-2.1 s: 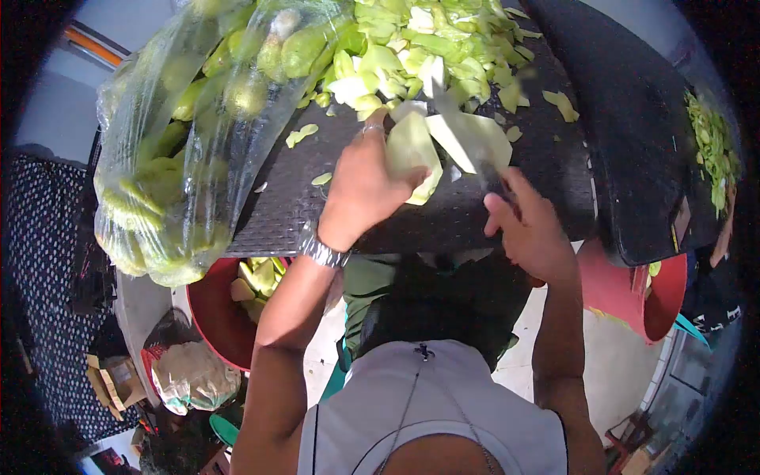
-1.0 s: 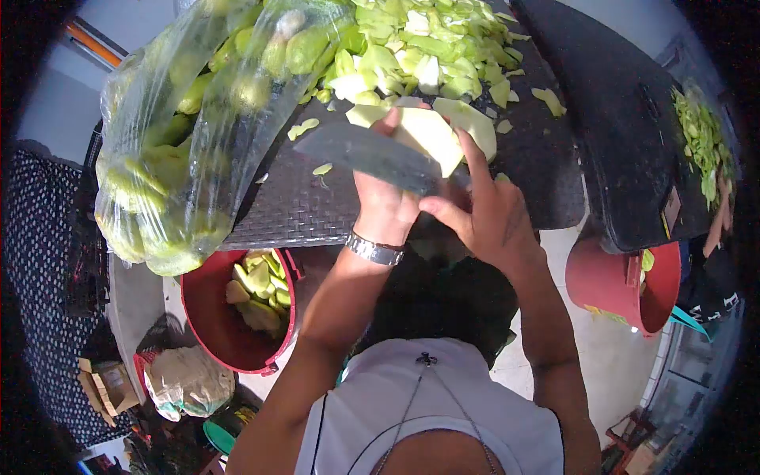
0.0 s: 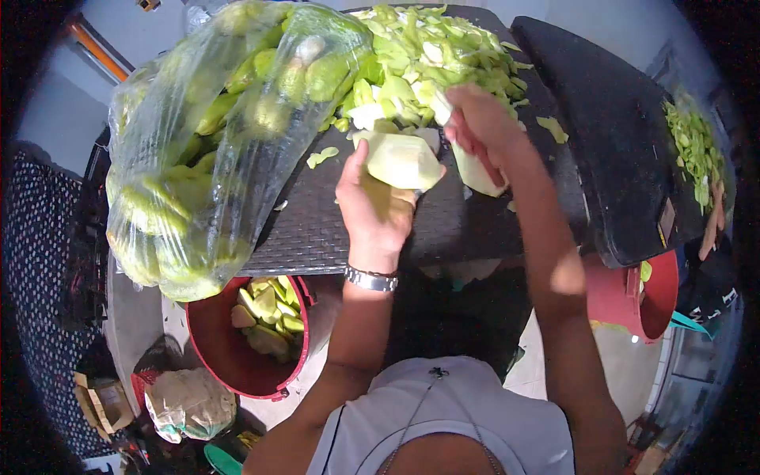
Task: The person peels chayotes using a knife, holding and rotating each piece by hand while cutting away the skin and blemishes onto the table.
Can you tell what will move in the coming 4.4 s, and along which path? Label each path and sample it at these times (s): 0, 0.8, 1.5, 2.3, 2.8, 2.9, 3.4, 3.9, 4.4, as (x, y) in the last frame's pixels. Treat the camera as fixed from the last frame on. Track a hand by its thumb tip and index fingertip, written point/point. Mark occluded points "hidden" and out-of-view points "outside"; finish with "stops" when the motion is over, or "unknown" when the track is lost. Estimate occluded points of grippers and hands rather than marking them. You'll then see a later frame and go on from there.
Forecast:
large knife with red handle: (457, 125) (468, 215) (465, 221) (421, 220) (416, 220) (417, 212) (466, 164) (391, 219) (392, 204)
peeled chayote half: (401, 160) (399, 159) (435, 185) (406, 161) (407, 167) (414, 170) (405, 175) (366, 163) (389, 171)
left hand: (357, 142)/(390, 126) (370, 128)/(394, 118) (403, 149)/(447, 143) (356, 151)/(401, 130) (360, 157)/(404, 138) (369, 168)/(411, 148) (364, 155)/(401, 136) (319, 159)/(355, 133) (343, 176)/(381, 148)
right hand: (446, 77)/(444, 108) (485, 238)/(479, 196) (474, 245)/(473, 200) (439, 256)/(467, 247) (435, 255)/(461, 242) (437, 247)/(460, 235) (485, 147)/(449, 197) (413, 252)/(442, 239) (416, 240)/(443, 227)

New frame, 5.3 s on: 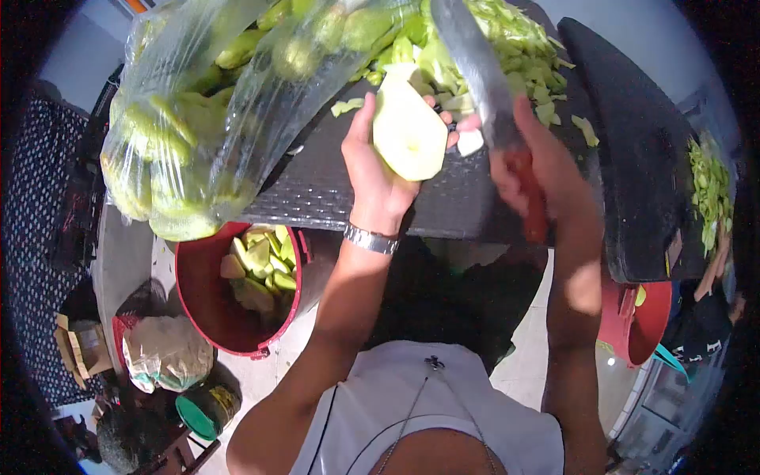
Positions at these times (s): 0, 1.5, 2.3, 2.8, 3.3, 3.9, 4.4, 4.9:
large knife with red handle: (493, 101) (488, 204) (517, 180) (433, 200) (440, 196) (439, 193) (483, 175) (494, 183)
peeled chayote half: (408, 128) (459, 173) (425, 141) (440, 141) (447, 155) (459, 167) (452, 161) (443, 150)
left hand: (365, 97)/(412, 87) (440, 128)/(472, 135) (371, 111)/(428, 96) (380, 106)/(452, 108) (391, 124)/(459, 129) (403, 156)/(464, 140) (472, 189)/(469, 128) (424, 135)/(449, 121)
right hand: (512, 104)/(480, 156) (493, 223)/(479, 233) (498, 236)/(511, 227) (462, 240)/(476, 230) (463, 230)/(471, 218) (465, 226)/(483, 196) (510, 187)/(480, 242) (502, 198)/(481, 204)

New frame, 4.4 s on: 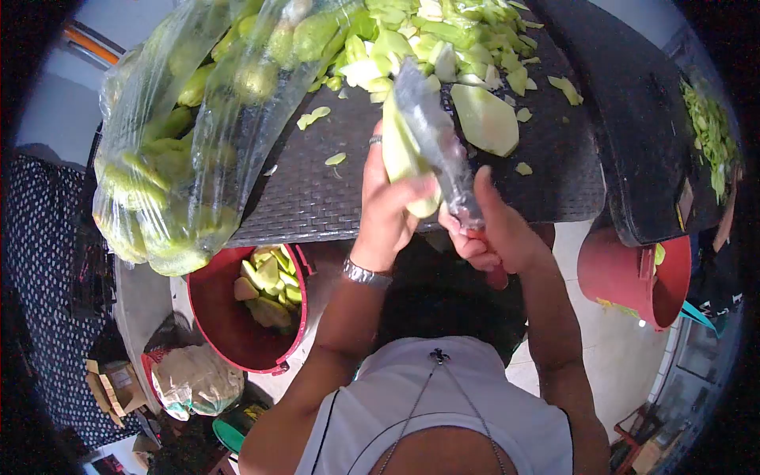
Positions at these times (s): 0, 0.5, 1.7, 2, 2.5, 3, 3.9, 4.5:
large knife with red handle: (446, 160) (463, 166) (540, 66) (504, 89) (591, 121) (457, 144) (442, 32) (432, 20)
peeled chayote half: (406, 154) (400, 144) (255, 292) hidden hidden hidden hidden hidden
peeled chayote half: (486, 120) (486, 120) (486, 120) (479, 118) (488, 126) (462, 141) (442, 153) (366, 130)
left hand: (429, 180)/(422, 114) (374, 133)/(402, 112) (257, 292)/(254, 266) (332, 233)/(321, 195) (484, 155)/(502, 112) (475, 134)/(473, 106) (449, 128)/(461, 126) (330, 118)/(387, 84)
right hand: (478, 168)/(459, 232) (472, 181)/(455, 191) (511, 75)/(522, 77) (482, 129)/(490, 109) (574, 118)/(591, 111) (481, 199)/(511, 104) (458, 51)/(464, 44) (415, 19)/(434, 31)

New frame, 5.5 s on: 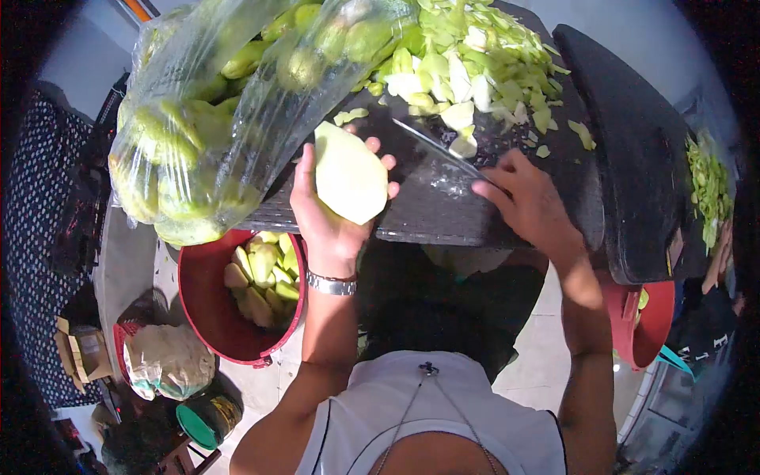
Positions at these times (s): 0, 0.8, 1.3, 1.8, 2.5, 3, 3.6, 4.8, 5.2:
large knife with red handle: (454, 160) (475, 226) (485, 243) (495, 228) (497, 196) (434, 212) (440, 189) (477, 192) (473, 207)
peeled chayote half: (350, 173) (416, 162) (440, 169) (472, 193) (430, 164) (435, 166) (457, 190) (426, 166) (434, 170)
left hand: (306, 149)/(353, 126) (384, 131)/(421, 119) (418, 133)/(448, 132) (457, 165)/(484, 170) (380, 134)/(435, 124) (376, 148)/(442, 128) (399, 176)/(457, 151) (394, 134)/(432, 129) (413, 135)/(462, 134)
right hand: (478, 192)/(491, 177) (481, 246)/(478, 244) (491, 264)/(488, 268) (495, 241)/(490, 247) (475, 266)/(490, 226) (451, 259)/(467, 252) (467, 230)/(474, 227) (489, 210)/(473, 217) (483, 230)/(464, 228)

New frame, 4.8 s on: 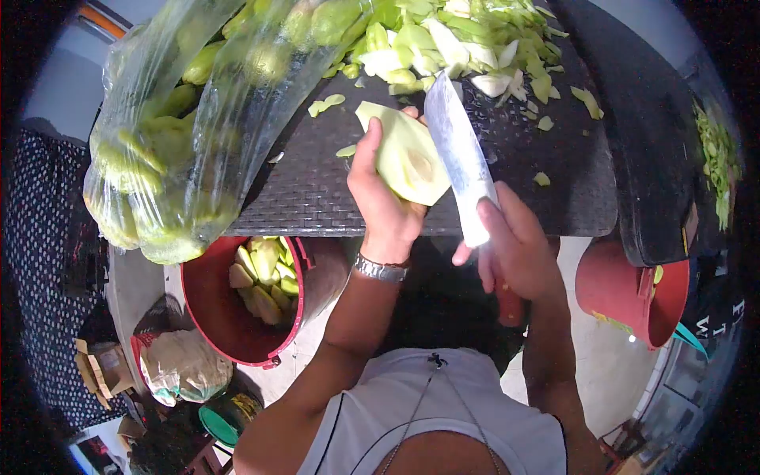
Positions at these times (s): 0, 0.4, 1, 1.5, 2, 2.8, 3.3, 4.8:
large knife with red handle: (469, 178) (467, 196) (457, 167) (459, 48) (482, 64) (597, 132) (617, 125) (501, 68)
peeled chayote half: (406, 154) (415, 158) (406, 136) (259, 271) hidden hidden hidden hidden
whole green chayote with brown blemish: hidden hidden hidden hidden hidden hidden (461, 121) (411, 116)
left hand: (365, 122)/(410, 110) (385, 121)/(446, 112) (398, 106)/(414, 101) (255, 283)/(272, 238) (193, 158)/(181, 143) outside (413, 88)/(474, 93) (324, 107)/(400, 80)
right hand: (484, 200)/(467, 208) (479, 222)/(458, 219) (455, 156)/(443, 190) (471, 99)/(489, 57) (500, 89)/(523, 88) (587, 169)/(590, 172) (586, 161)/(589, 171) (537, 103)/(547, 127)

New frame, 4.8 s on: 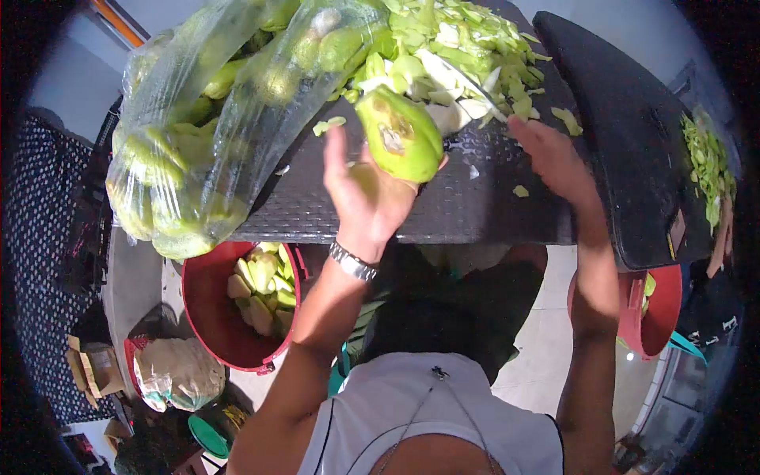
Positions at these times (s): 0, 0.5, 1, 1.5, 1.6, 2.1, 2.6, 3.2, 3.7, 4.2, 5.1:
large knife with red handle: (481, 93) (476, 89) (392, 216) (396, 228) (396, 231) (403, 179) (413, 153) (470, 71) (402, 154) (390, 214) (422, 158)
whole green chayote with brown blemish: (399, 134) (407, 172) (406, 158) (426, 164) (427, 165) (419, 167) (419, 157) (392, 129) (393, 143) (409, 149) (399, 159)
left hand: (329, 125)/(392, 105) (380, 130)/(422, 133) (374, 125)/(415, 121) (392, 121)/(426, 119) (392, 122)/(426, 118) (377, 131)/(410, 116) (381, 120)/(410, 111) (359, 97)/(390, 91) (356, 109)/(395, 102) (376, 112)/(419, 111) (362, 122)/(390, 112)
right hand: (511, 121)/(524, 144) (503, 109)/(512, 124) (419, 251)/(454, 162) (427, 264)/(470, 151) (434, 254)/(468, 148) (448, 208)/(461, 121) (456, 178)/(469, 120) (484, 98)/(495, 105) (427, 207)/(450, 174) (424, 246)/(461, 210) (447, 182)/(479, 159)

